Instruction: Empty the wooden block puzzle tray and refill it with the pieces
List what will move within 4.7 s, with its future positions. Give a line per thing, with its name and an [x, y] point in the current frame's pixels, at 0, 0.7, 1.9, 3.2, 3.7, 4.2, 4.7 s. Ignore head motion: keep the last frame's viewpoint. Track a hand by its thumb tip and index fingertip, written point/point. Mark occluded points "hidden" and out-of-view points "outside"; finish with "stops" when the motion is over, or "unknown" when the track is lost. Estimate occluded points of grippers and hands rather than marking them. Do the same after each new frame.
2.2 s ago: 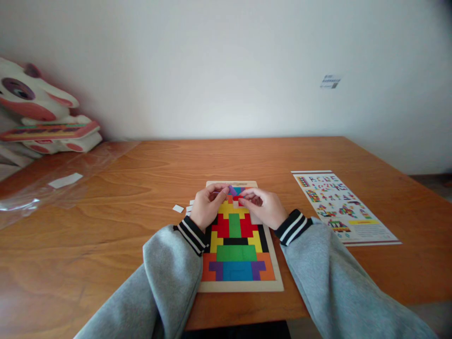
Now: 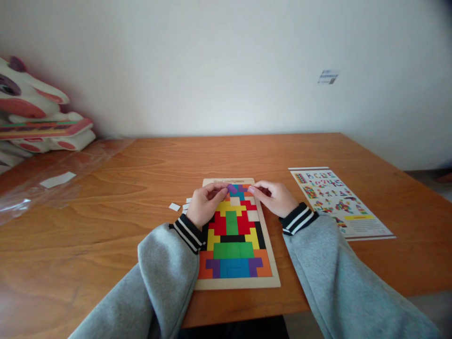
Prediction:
purple wooden puzzle piece: [232, 189] [253, 193] [239, 204] stops
left hand: [230, 190]/[230, 186] [235, 197]/[235, 196] [181, 203]/[182, 193] [170, 242]/[178, 224] [167, 246]/[174, 227] [161, 235]/[165, 224] [166, 237]/[169, 224]
right hand: [249, 189]/[248, 193] [250, 191]/[252, 190] [266, 189]/[265, 189] [255, 243]/[251, 223] [246, 249]/[242, 228] [236, 238]/[236, 214] [242, 235]/[243, 211]

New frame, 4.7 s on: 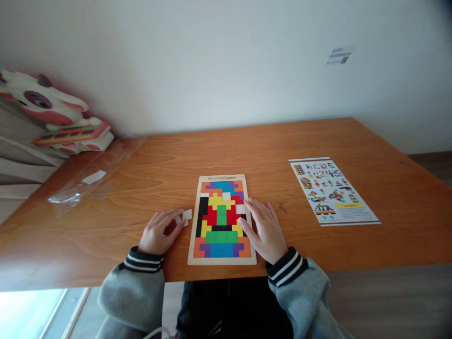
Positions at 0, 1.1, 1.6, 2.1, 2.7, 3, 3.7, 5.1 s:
small white rectangular puzzle piece: hidden hidden hidden hidden [225, 228] [243, 214] [244, 216] [240, 211]
left hand: [182, 222]/[184, 212] [183, 224]/[183, 217] [182, 225]/[183, 221] [196, 247]/[198, 240] [210, 241]/[205, 230] [198, 222]/[201, 218] [187, 225]/[192, 219] [186, 223]/[191, 219]
right hand: [241, 221]/[242, 202] [266, 213]/[264, 205] [266, 214]/[265, 205] [217, 247]/[215, 242] [232, 231]/[228, 227] [251, 218]/[246, 209] [253, 220]/[244, 219] [246, 219]/[237, 214]

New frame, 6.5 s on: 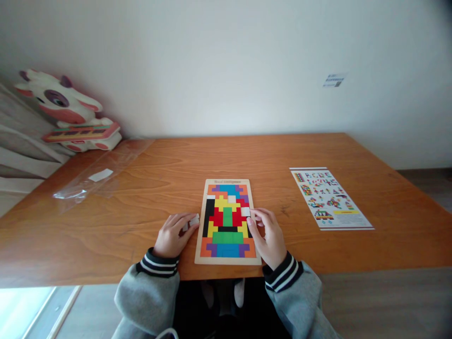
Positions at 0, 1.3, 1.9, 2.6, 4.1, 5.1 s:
left hand: [196, 223]/[196, 216] [193, 224]/[199, 221] [194, 225]/[196, 224] [189, 226]/[189, 221] [187, 232]/[189, 227] [184, 234]/[185, 225]
right hand: [251, 221]/[250, 212] [246, 224]/[247, 209] [253, 223]/[252, 213] [252, 222]/[253, 214] [248, 216]/[242, 212] [243, 222]/[237, 213]

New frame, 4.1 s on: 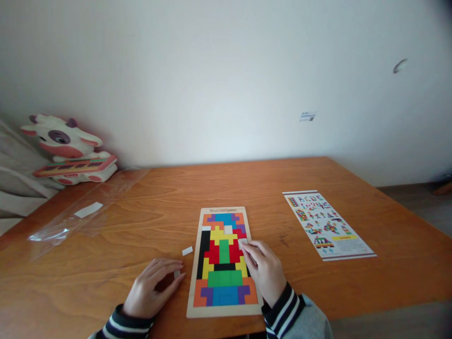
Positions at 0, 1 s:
right hand: [247, 250]/[240, 246] [241, 258]/[234, 247]

